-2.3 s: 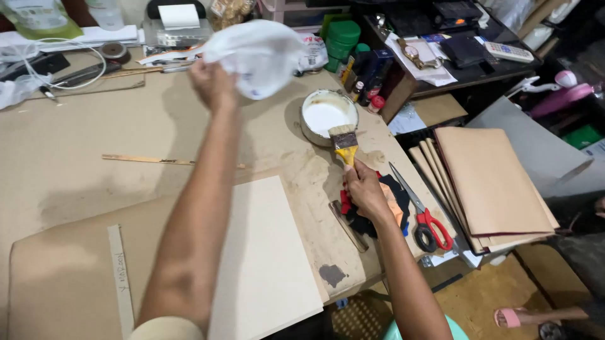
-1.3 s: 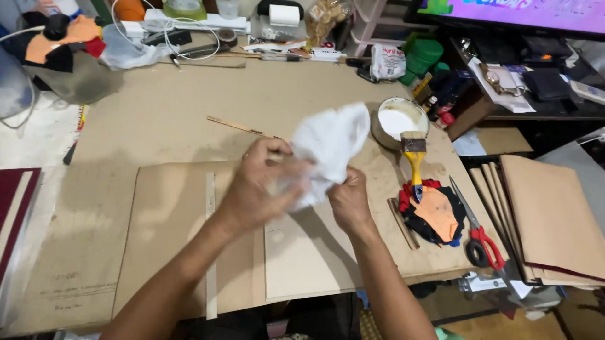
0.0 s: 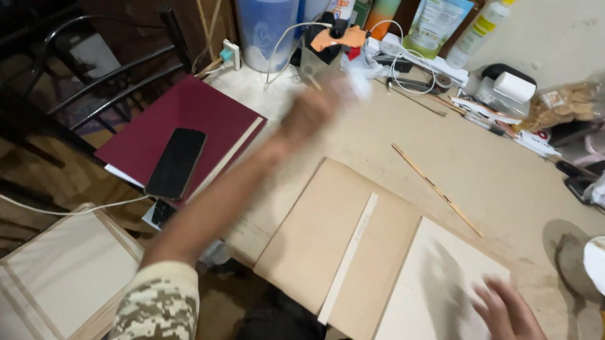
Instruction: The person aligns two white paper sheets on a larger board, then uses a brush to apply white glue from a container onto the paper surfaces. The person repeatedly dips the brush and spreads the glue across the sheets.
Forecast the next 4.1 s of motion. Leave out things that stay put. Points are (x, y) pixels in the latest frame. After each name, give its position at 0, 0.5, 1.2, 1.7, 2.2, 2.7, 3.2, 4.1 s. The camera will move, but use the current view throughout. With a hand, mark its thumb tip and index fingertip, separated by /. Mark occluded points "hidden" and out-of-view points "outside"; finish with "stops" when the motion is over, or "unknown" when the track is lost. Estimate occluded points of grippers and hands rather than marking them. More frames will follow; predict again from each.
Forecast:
can of white glue: (590, 264) (590, 264) (590, 264) (590, 264) (590, 264) outside outside outside
white sheet with pencil mark: (444, 288) (444, 288) (444, 288) (444, 288) (444, 288) (444, 288) (444, 288) (444, 319)

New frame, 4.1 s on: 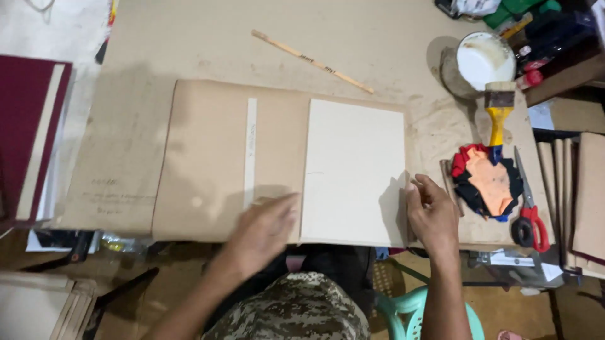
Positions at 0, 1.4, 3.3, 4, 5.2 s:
white sheet with pencil mark: (355, 172) (361, 169) (449, 203) (357, 169) (344, 168)
plain white sheet: hidden hidden (206, 184) (211, 183) (231, 164)
narrow cardboard strip: (251, 161) (215, 144) (135, 142) (120, 148) (185, 124)
left hand: (289, 222)/(299, 205) (193, 205)/(199, 191) (149, 193)/(154, 177) (162, 202)/(148, 180) (200, 182)/(175, 159)
right hand: (405, 188)/(411, 178) (420, 197)/(424, 180) (482, 99)/(495, 101) (397, 232)/(416, 220) (368, 194)/(402, 169)

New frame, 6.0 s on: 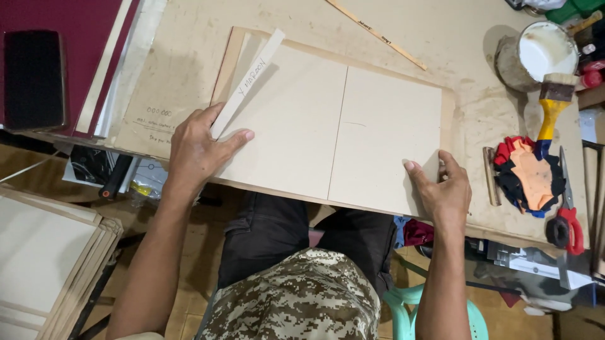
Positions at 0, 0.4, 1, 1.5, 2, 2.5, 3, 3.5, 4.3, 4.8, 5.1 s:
plain white sheet: (282, 121) (282, 129) (295, 124) (297, 124) (297, 124) (297, 124) (298, 125) (297, 123) (302, 110) stops
narrow cardboard strip: (247, 85) (234, 100) (240, 90) (271, 96) (268, 95) (280, 116) stops
left hand: (246, 135)/(225, 105) (226, 132)/(219, 125) (240, 124)/(219, 119) (247, 130)/(251, 126) (267, 132)/(271, 153) (248, 124)/(205, 86) (259, 124)/(210, 94) (259, 125)/(213, 97) (213, 111)/(192, 90) (225, 95)/(209, 69) (229, 92)/(214, 65)
right hand: (410, 167)/(443, 155) (430, 174)/(439, 162) (444, 172)/(449, 166) (447, 172)/(450, 168) (447, 168)/(451, 164) (430, 169)/(447, 160) (433, 165)/(451, 153) (437, 165)/(464, 149) (436, 229)/(441, 224) (443, 215)/(443, 207) (409, 104)/(412, 108)

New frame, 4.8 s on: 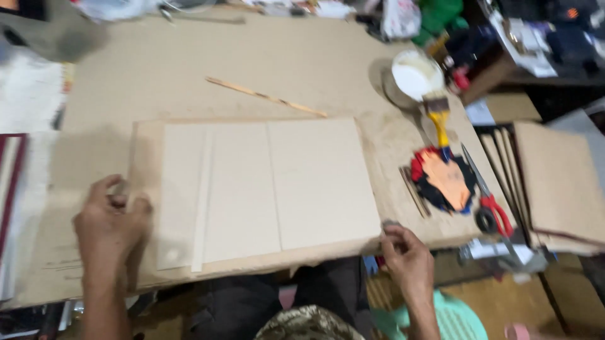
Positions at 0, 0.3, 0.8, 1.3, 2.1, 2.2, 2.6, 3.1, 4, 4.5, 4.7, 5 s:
thin wooden stick: (267, 96) (267, 96) (277, 74) (283, 80) stops
left hand: (141, 199)/(120, 178) (140, 199)/(121, 175) (145, 205)/(144, 198) (159, 205)/(153, 197) (160, 205)/(155, 197) (161, 203)/(153, 197) (154, 200)/(154, 196) (162, 204)/(170, 209) (157, 205)/(159, 202) (153, 207)/(157, 204) (152, 209)/(150, 204) (154, 211)/(156, 205)
right hand: (388, 238)/(388, 229) (320, 151)/(325, 154) (330, 111)/(331, 96) (384, 192)/(382, 181) (384, 194)/(379, 181) (383, 194)/(379, 181) (381, 195)/(379, 183) (382, 191)/(383, 180) (388, 192)/(383, 182) (373, 199)/(374, 182) (373, 199)/(375, 184) (374, 202)/(375, 188)

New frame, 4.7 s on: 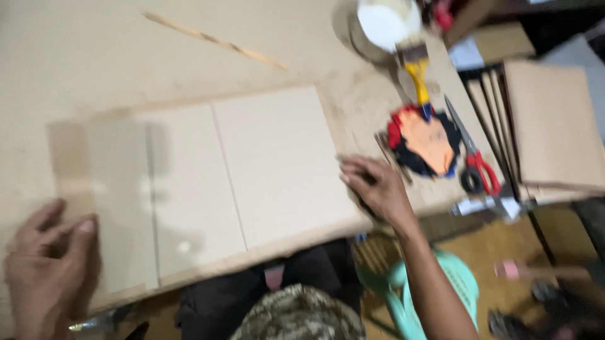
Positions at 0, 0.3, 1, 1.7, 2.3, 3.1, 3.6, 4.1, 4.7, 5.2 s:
plain white sheet: (163, 194) (168, 195) (178, 189) (179, 184) (169, 185) (172, 193) (169, 190) stops
left hand: (88, 224)/(87, 218) (91, 226)/(95, 217) (94, 223)/(110, 215) (94, 223)/(112, 212) (91, 225)/(96, 213) (244, 252)/(242, 241) (245, 248)/(243, 237) (247, 246)/(246, 235) (89, 222)/(69, 200) (93, 226)/(88, 205)
right hand: (343, 176)/(343, 159) (345, 179)/(345, 163) (345, 176)/(346, 161) (343, 174)/(346, 160) (349, 172)/(345, 157) (273, 145)/(272, 138) (216, 105)/(217, 101) (215, 107)/(214, 103) (343, 161)/(340, 151) (345, 162)/(343, 154)

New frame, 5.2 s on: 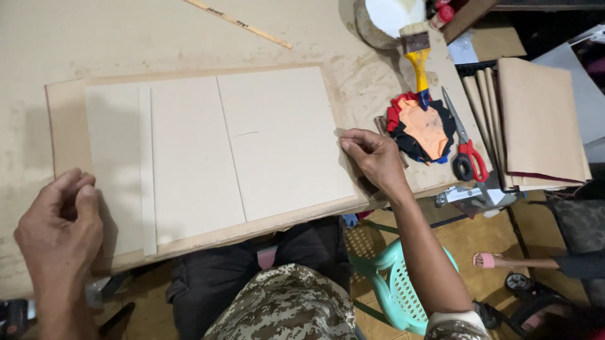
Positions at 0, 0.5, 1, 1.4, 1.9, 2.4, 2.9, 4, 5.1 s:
white sheet with pencil mark: (284, 142) (281, 142) (281, 141) (284, 144) (285, 144) (290, 141) (296, 137) stops
left hand: (86, 191)/(80, 170) (86, 188)/(83, 174) (89, 191)/(81, 173) (90, 193)/(83, 176) (86, 195)/(83, 176) (84, 194)/(90, 175) (85, 174)/(8, 149) (30, 103)/(19, 93) (51, 144)/(48, 129)
right hand: (343, 143)/(340, 135) (339, 145)/(341, 136) (338, 144)/(341, 137) (341, 142)/(342, 137) (338, 144)/(338, 139) (341, 145)/(345, 136) (355, 135)/(357, 131) (363, 131)/(364, 132) (375, 126)/(376, 125)

